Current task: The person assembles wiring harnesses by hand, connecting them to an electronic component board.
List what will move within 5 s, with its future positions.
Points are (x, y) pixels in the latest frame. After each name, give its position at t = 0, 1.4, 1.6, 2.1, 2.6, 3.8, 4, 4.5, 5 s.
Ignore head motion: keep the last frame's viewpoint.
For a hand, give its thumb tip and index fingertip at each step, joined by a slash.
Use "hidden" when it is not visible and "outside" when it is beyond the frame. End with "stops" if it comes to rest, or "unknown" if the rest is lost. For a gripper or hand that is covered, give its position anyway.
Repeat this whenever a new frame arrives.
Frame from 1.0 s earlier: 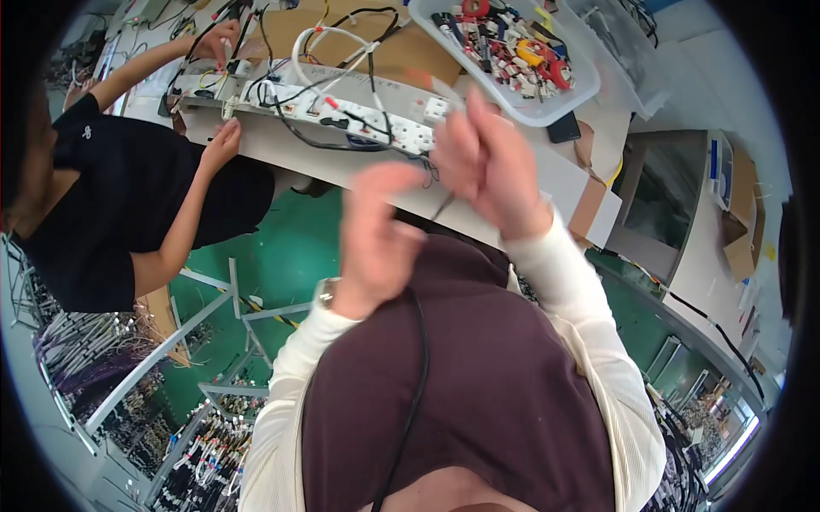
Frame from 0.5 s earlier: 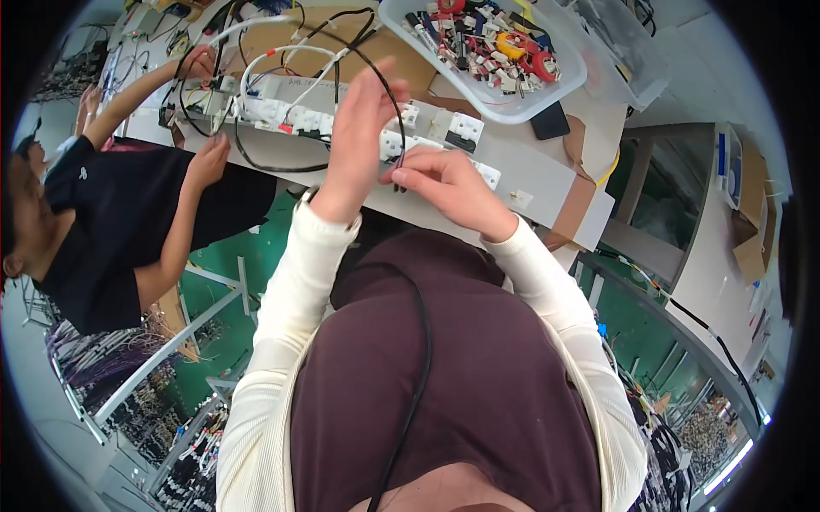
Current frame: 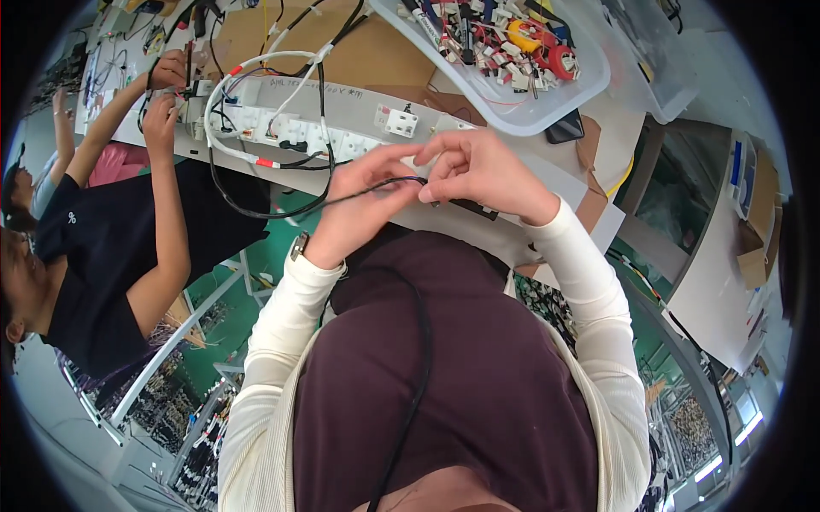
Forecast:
black and white wiring harness: (301, 109) (291, 93) (293, 89) (292, 92) (296, 91) (325, 123) (330, 122) (329, 152) (331, 147)
left hand: (421, 192)/(424, 154) (385, 124)/(400, 118) (387, 127)/(405, 123) (390, 120)/(401, 121) (390, 119)/(401, 114) (382, 147)/(408, 119) (389, 149)/(400, 111) (377, 221)/(374, 210) (368, 178)/(360, 171)
right hand: (428, 191)/(425, 173) (404, 142)/(408, 136) (406, 146)/(408, 141) (410, 136)/(421, 122) (407, 139)/(419, 137) (413, 130)/(423, 103) (414, 125)/(416, 99) (413, 131)/(418, 124) (417, 128)/(416, 119)

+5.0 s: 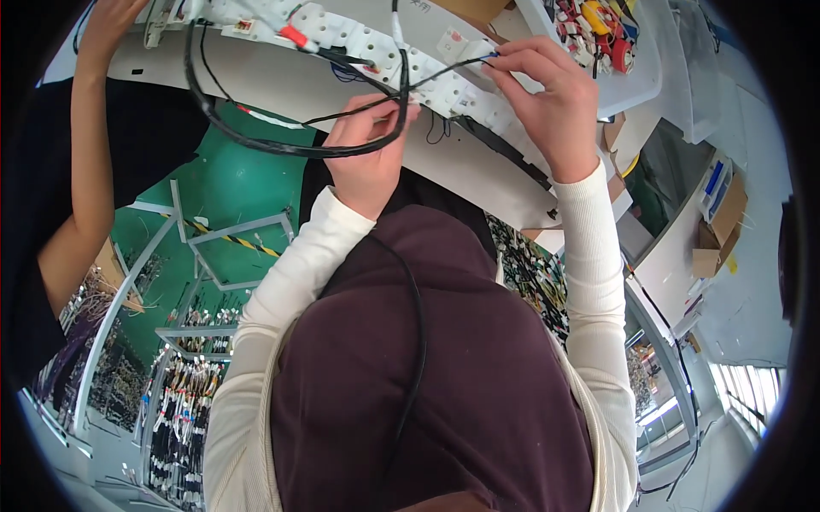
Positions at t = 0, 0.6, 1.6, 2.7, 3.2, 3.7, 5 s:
black and white wiring harness: (346, 64) (329, 57) (300, 98) (356, 137) (364, 106) (316, 18) outside
left hand: (411, 112)/(401, 102) (405, 101)/(401, 94) (410, 106)/(394, 98) (417, 116)/(384, 87) (410, 126)/(387, 101) (234, 92)/(188, 73) (277, 30)/outside
right hand: (496, 70)/(502, 61) (499, 65)/(518, 65) (494, 75)/(502, 64) (513, 86)/(503, 71) (529, 93)/(524, 76) (583, 218)/(606, 212) outside

